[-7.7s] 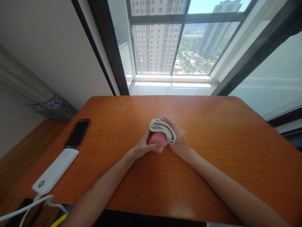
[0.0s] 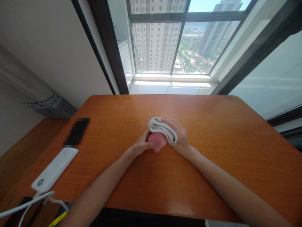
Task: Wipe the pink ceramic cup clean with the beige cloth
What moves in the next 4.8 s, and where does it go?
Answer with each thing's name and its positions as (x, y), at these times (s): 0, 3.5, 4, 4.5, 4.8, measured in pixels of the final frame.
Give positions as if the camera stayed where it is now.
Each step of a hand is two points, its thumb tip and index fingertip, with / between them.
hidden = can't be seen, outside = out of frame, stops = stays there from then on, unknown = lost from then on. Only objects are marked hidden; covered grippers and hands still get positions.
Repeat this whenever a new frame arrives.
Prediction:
pink ceramic cup: (158, 140) (158, 139) (160, 137) (158, 147) (160, 138)
left hand: (160, 144)/(162, 133) (159, 142)/(162, 125) (158, 141)/(161, 124) (159, 142)/(163, 134) (159, 142)/(161, 123)
right hand: (163, 131)/(160, 120) (163, 131)/(160, 120) (164, 129)/(160, 121) (162, 136)/(157, 126) (165, 128)/(160, 121)

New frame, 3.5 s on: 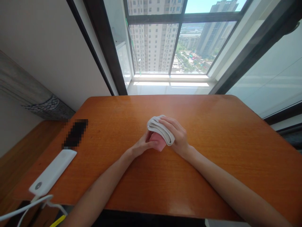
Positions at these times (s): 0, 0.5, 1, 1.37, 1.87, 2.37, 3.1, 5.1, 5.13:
pink ceramic cup: (157, 139) (158, 138) (157, 148) (159, 138) hidden hidden hidden (157, 137) (157, 137)
left hand: (158, 143)/(160, 126) (157, 142)/(160, 125) (157, 143)/(162, 135) (157, 143)/(159, 124) unknown
right hand: (162, 132)/(158, 121) (162, 130)/(158, 122) (160, 137)/(155, 127) (163, 128)/(159, 121) (160, 133)/(157, 123) (161, 136)/(155, 127) (160, 137)/(154, 128) (164, 130)/(160, 120) (164, 131)/(160, 120)

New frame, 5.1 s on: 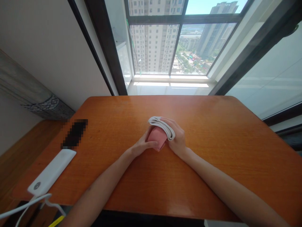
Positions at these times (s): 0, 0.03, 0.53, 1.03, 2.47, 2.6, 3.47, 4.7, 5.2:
pink ceramic cup: (157, 137) (157, 138) (157, 137) (156, 145) (148, 130) (149, 132) hidden hidden (150, 135)
beige cloth: (162, 126) (162, 127) (163, 124) (158, 132) (173, 123) (169, 124) (151, 137) (153, 133) (161, 132)
left hand: (158, 143)/(160, 128) (158, 143)/(160, 130) (156, 139)/(159, 125) (156, 143)/(160, 135) (138, 124)/(145, 122) (145, 131)/(147, 121) (147, 132)/(149, 125) (148, 133)/(146, 120) (160, 147)/(149, 124)
right hand: (164, 130)/(160, 120) (164, 131)/(160, 120) (163, 127)/(159, 121) (160, 135)/(156, 124) (175, 121)/(171, 120) (169, 125)/(165, 123) (149, 155)/(146, 135) (153, 145)/(154, 122) (160, 126)/(150, 124)

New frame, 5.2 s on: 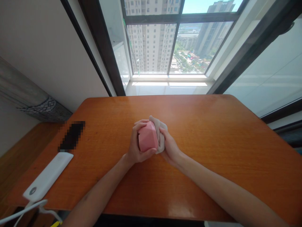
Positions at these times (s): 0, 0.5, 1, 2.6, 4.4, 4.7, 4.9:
pink ceramic cup: (148, 137) (147, 130) stops
beige cloth: (159, 133) (157, 138) (184, 109) (162, 145) (161, 196) (160, 188) (160, 176)
left hand: (157, 148)/(147, 125) (153, 138)/(150, 122) (156, 140)/(154, 121) (146, 140)/(145, 140) outside (146, 220)/(148, 220) (144, 181)/(144, 176)
right hand: (158, 126)/(148, 125) (162, 131)/(155, 129) (193, 106)/(189, 101) (174, 154)/(169, 145) outside unknown

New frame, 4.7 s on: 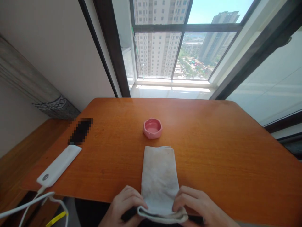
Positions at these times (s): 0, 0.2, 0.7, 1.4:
beige cloth: (160, 183) (161, 171) (160, 165) (160, 164)
left hand: (146, 210)/(148, 211) (146, 175)/(146, 172) (146, 153)/(147, 144) (156, 164)/(154, 146)

